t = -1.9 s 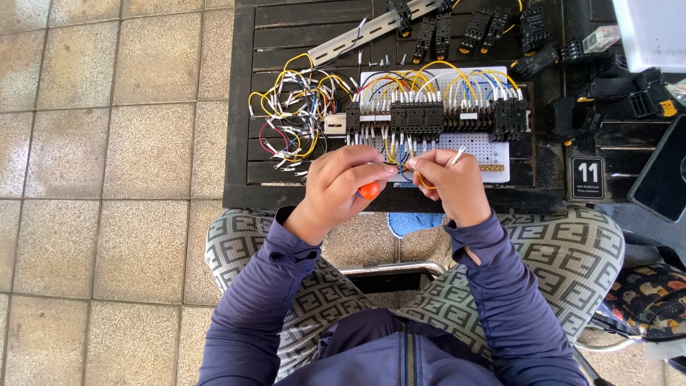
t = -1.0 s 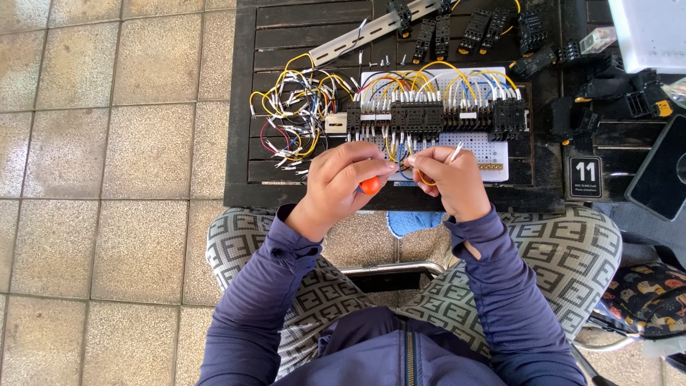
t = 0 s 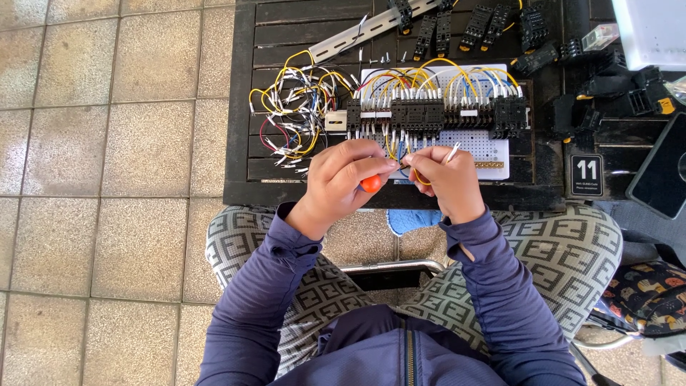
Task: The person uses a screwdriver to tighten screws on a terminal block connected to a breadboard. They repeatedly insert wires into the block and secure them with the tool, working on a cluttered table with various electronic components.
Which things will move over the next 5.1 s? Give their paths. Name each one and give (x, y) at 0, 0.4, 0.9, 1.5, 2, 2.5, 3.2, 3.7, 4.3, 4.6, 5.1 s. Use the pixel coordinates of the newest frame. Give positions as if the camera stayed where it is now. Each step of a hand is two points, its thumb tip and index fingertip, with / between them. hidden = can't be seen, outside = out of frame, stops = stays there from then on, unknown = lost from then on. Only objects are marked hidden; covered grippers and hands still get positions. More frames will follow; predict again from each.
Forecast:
orange and blue screwdriver: (371, 183) (370, 183) (348, 174) (391, 84) (393, 88) (402, 84) (420, 77) (422, 88) (418, 96) stops
yellow wire with white ferrules: (421, 181) (422, 181) (420, 176) (419, 175) (418, 175) (419, 176) (419, 176) (420, 175) (432, 165) (440, 160) (424, 171)
left hand: (387, 160)/(394, 160) (386, 162)/(394, 160) (375, 161)/(350, 144) (414, 95)/(373, 66) (419, 99)/(385, 69) (425, 97)/(395, 65) (431, 84)/(428, 47) (426, 91)/(439, 67) (415, 97)/(437, 71) (421, 102)/(440, 70) (416, 103)/(436, 64)
right hand: (410, 158)/(406, 166) (410, 157)/(408, 165) (409, 153)/(406, 157) (407, 152)/(406, 162) (409, 154)/(405, 157) (409, 154)/(406, 155) (408, 152)/(405, 162) (408, 152)/(406, 163) (430, 155)/(425, 152) (473, 133)/(464, 133) (441, 145)/(440, 143)

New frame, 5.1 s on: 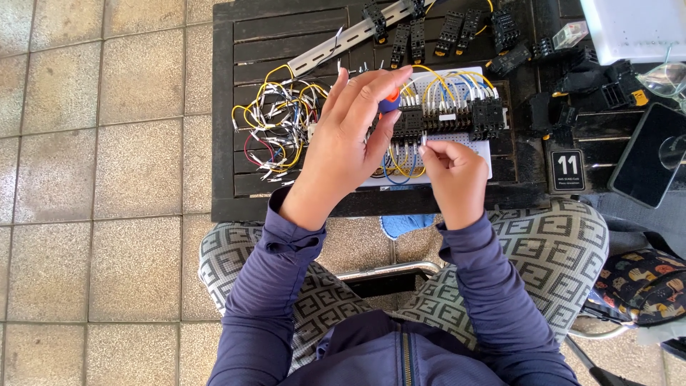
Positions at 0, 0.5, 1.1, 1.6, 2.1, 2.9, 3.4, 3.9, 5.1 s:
orange and blue screwdriver: (389, 103) (390, 104) (393, 105) (397, 107) (397, 107) (410, 111) (419, 113) (420, 111) (394, 97)
left hand: (390, 112)/(405, 74) (392, 110)/(405, 72) (394, 111)/(409, 74) (398, 111)/(413, 75) (400, 110)/(407, 75) (414, 117)/(421, 83) (428, 117)/(431, 90) (426, 115)/(431, 89) (391, 106)/(381, 78)
right hand: (423, 149)/(423, 147) (423, 156)/(419, 166) (418, 158)/(417, 169) (415, 157)/(417, 166) (415, 156)/(415, 165) (420, 159)/(415, 155) (418, 162)/(417, 144) (415, 163)/(422, 143) (417, 166)/(418, 148)

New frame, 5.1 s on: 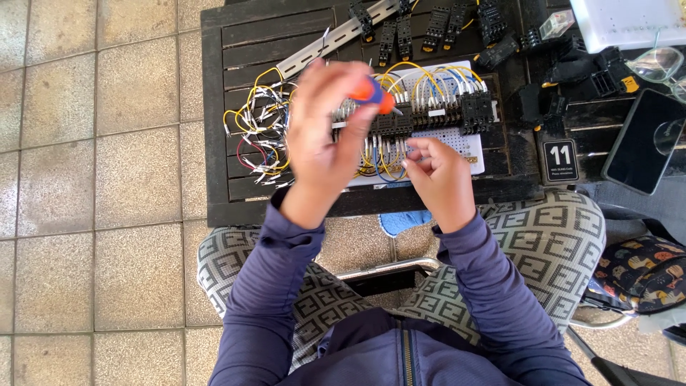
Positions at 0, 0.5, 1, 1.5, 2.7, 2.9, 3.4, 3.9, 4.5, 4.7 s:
orange and blue screwdriver: (373, 94) (234, 91) (99, 132) (4, 161) (183, 110) (265, 97) (281, 86) (292, 88) (302, 88) (303, 87)
black wire with white ferrules: hidden hidden hidden hidden (381, 182) (354, 157) (354, 154) stops
left hand: (371, 104)/(358, 76) (208, 119)/(152, 92) (60, 171)/outside (23, 190)/outside (184, 122)/(121, 85) (267, 101)/(242, 68) (279, 96)/(262, 64) (294, 94)/(278, 66) (307, 92)/(293, 67) (307, 93)/(294, 64)
right hand: (407, 162)/(407, 144) (408, 159)/(405, 162) (382, 169)/(382, 169) (346, 174)/(348, 157) (362, 162)/(365, 166) (350, 158)/(354, 165) (349, 157)/(353, 165) (353, 153)/(354, 160) stops

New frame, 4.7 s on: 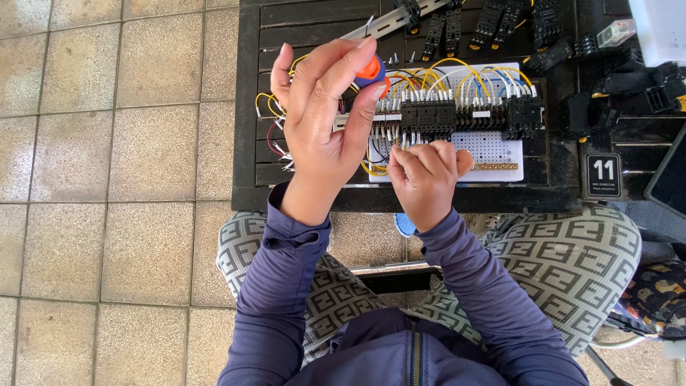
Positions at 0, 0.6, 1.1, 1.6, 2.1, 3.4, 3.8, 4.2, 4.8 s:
orange and blue screwdriver: (373, 74) (376, 75) (377, 76) (381, 78) (381, 78) (381, 78) (387, 82) (389, 85) (390, 88)
left hand: (375, 81)/(370, 49) (378, 79)/(372, 50) (380, 80)/(376, 51) (384, 79)/(385, 48) (385, 78)/(386, 48) (384, 79)/(386, 49) (386, 80)/(395, 51) (388, 79)/(399, 60) (376, 82)/(401, 60)

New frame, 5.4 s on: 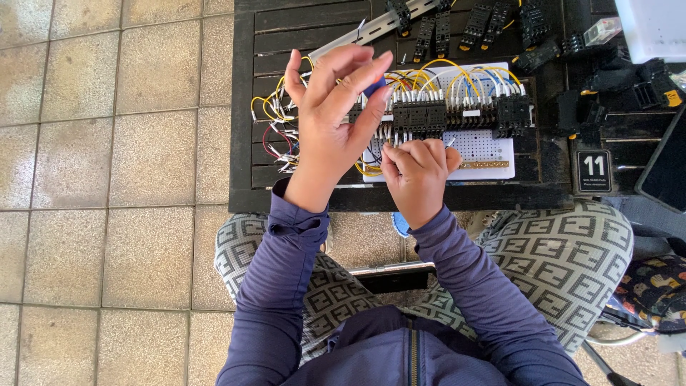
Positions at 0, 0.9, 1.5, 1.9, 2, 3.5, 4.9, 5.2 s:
orange and blue screwdriver: (376, 87) (384, 85) (382, 86) (380, 85) (382, 84) (416, 102) (431, 103) (432, 103)
black wire with white ferrules: (384, 145) (384, 144) (383, 145) (404, 162) (417, 164) (403, 175) hidden hidden
left hand: (385, 85)/(391, 63) (373, 83)/(389, 57) (377, 83)/(391, 57) (374, 82)/(388, 57) (378, 84)/(391, 58) (413, 103)/(427, 80) (421, 107)/(446, 68) (422, 110)/(447, 70)
right hand: (383, 148)/(384, 153) (384, 148)/(385, 152) (383, 148)/(385, 150) (399, 163)/(403, 163) (416, 165)/(420, 168) (422, 148)/(419, 152) (423, 154)/(430, 170) (426, 152)/(436, 172)

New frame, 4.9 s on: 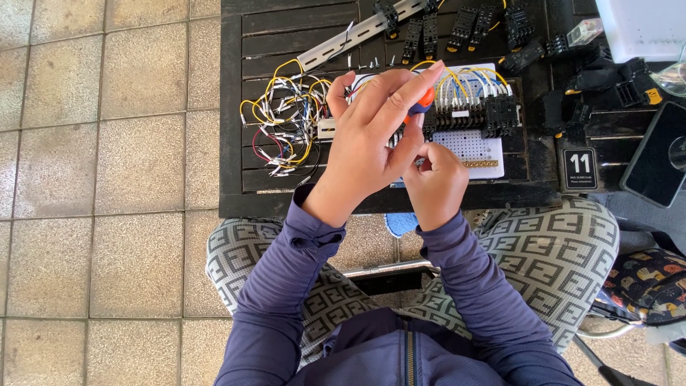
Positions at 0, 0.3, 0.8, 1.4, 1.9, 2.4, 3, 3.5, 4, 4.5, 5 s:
orange and blue screwdriver: (421, 105) (422, 105) (422, 108) (420, 109) (418, 105) (420, 107) (426, 104) (261, 67) outside outside outside
left hand: (411, 110)/(435, 71) (413, 112)/(436, 72) (432, 111)/(433, 73) (429, 113)/(440, 83) (430, 111)/(440, 86) (435, 115)/(438, 83) (421, 114)/(447, 102) (228, 72)/(148, 36) outside outside outside
right hand: (414, 155)/(421, 172) (417, 154)/(427, 173) (413, 150)/(421, 168) (411, 149)/(415, 143) (408, 149)/(414, 140) (408, 147)/(415, 144) (411, 151)/(416, 141) (406, 149)/(409, 147) (338, 181)/(339, 179) (297, 167)/(302, 163) (290, 157)/(299, 159)

